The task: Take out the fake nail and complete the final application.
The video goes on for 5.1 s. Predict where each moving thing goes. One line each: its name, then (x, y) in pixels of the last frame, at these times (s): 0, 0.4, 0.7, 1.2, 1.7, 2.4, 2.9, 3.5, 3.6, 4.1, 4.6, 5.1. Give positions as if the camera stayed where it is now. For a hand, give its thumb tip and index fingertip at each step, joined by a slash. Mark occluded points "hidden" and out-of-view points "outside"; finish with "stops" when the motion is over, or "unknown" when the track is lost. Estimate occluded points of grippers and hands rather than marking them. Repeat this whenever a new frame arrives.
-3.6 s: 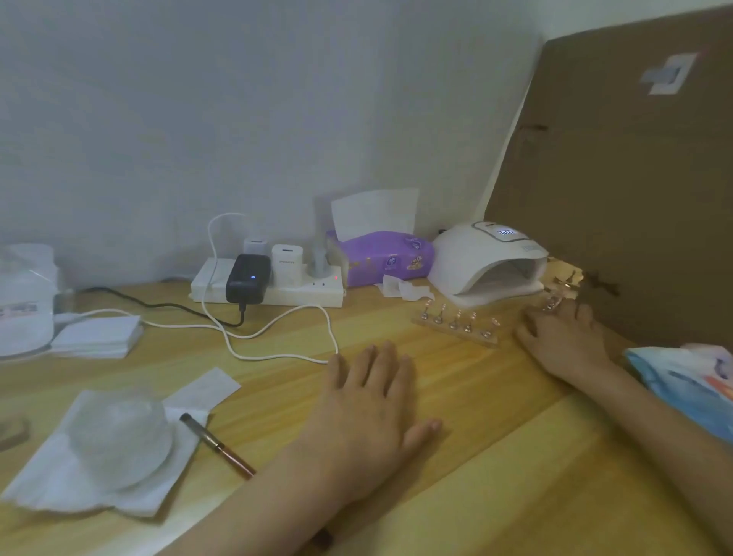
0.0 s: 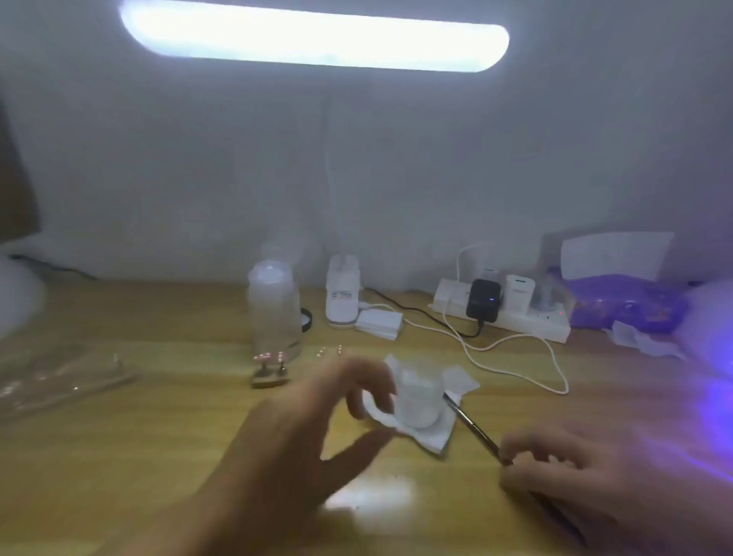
brown-handled nail brush: hidden hidden hidden (493, 335) (471, 342) (493, 349) (482, 344) (488, 337) (489, 341) (484, 348) stops
wooden nail display stand: (300, 375) (310, 373) (282, 425) (433, 508) (436, 508) (419, 485) stops
pink polka-dot fake nail on metal peg: (262, 361) (270, 359) (229, 407) (372, 476) (375, 472) (365, 457) (370, 470) (368, 334) (377, 325) (388, 354) (398, 365) (398, 367)
pink polka-dot fake nail on metal peg: (281, 361) (288, 358) (251, 408) (400, 484) (402, 482) (389, 465) stops

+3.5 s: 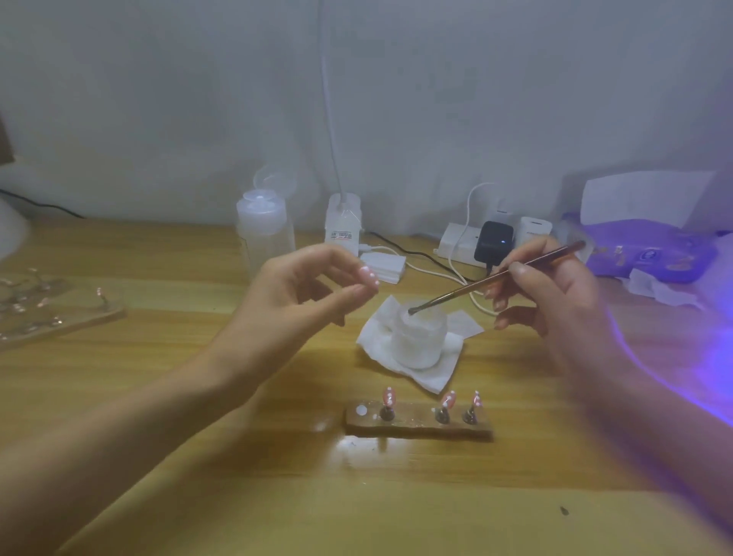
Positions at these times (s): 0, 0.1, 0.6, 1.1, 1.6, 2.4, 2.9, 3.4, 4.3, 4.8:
brown-handled nail brush: (497, 277) (498, 281) (491, 289) (491, 292) (494, 293) (485, 297) stops
pink polka-dot fake nail on metal peg: (369, 277) (379, 269) (390, 300) (399, 311) stops
left hand: (379, 291)/(374, 293) (381, 281)/(384, 280) (385, 304)/(391, 302) (395, 320)/(388, 316) (392, 321)/(384, 321) (394, 323)/(385, 325) (396, 322)/(387, 322) (400, 321)/(386, 323) (399, 328)/(387, 329) (401, 328)/(388, 331)
right hand: (512, 265)/(506, 269) (512, 266)/(513, 274) (504, 268)/(518, 274) (506, 266)/(525, 285) (512, 266)/(530, 292) (504, 272)/(516, 293) (504, 269)/(514, 293) (507, 268)/(515, 291) stops

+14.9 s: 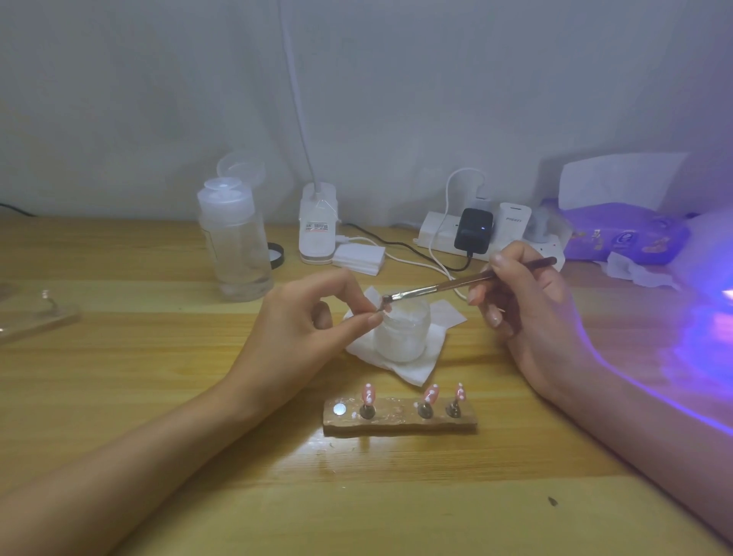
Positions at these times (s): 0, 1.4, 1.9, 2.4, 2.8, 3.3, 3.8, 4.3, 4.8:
brown-handled nail brush: (471, 280) (548, 281) (463, 284) (475, 281) (467, 284) (485, 283) (482, 288) (485, 284) (484, 272)
pink polka-dot fake nail on metal peg: (385, 305) (384, 310) (384, 308) (384, 308) (384, 307) (328, 263) (340, 393) stops
pink polka-dot fake nail on metal peg: (368, 397) (368, 397) (368, 397) (368, 397) (368, 397) (368, 397) (368, 397) (372, 397) (336, 304)
left hand: (378, 316)/(366, 322) (380, 317)/(365, 323) (381, 316)/(367, 321) (381, 316)/(366, 322) (381, 317)/(366, 322) (336, 278)/(330, 277) (350, 407)/(345, 402) (378, 414)/(374, 407) (349, 311)/(343, 312)
right hand: (489, 250)/(502, 277) (553, 253)/(558, 236) (491, 254)/(491, 277) (498, 250)/(505, 276) (496, 253)/(500, 279) (508, 254)/(520, 280) (498, 256)/(505, 279) (508, 254)/(514, 277) (489, 233)/(502, 263)

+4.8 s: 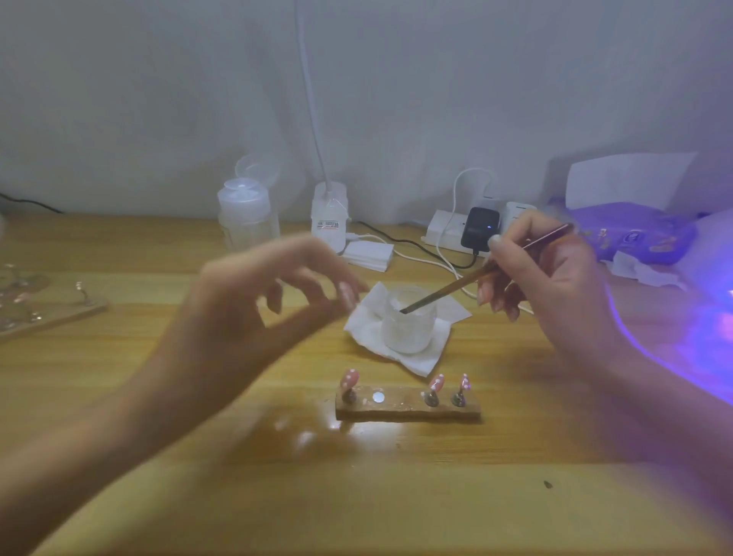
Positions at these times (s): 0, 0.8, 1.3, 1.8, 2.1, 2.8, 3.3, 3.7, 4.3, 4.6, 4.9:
brown-handled nail brush: (487, 269) (498, 271) (489, 273) (473, 279) (472, 280) (480, 282) (478, 283) (480, 275) (474, 282) stops
pink polka-dot fake nail on metal peg: (347, 297) (370, 264) (390, 296) stops
left hand: (358, 303)/(353, 304) (373, 275)/(375, 267) (385, 303)/(381, 300) (382, 307)/(378, 308) (382, 308)/(374, 309) (380, 310)/(376, 311) (385, 313)/(376, 316) (393, 312)/(382, 315) stops
right hand: (492, 232)/(504, 261) (517, 235)/(526, 261) (519, 245)/(510, 268) (494, 258)/(504, 277) (495, 256)/(504, 278) (499, 258)/(510, 276) (495, 257)/(509, 278) (501, 251)/(512, 274) (492, 254)/(506, 277) stops

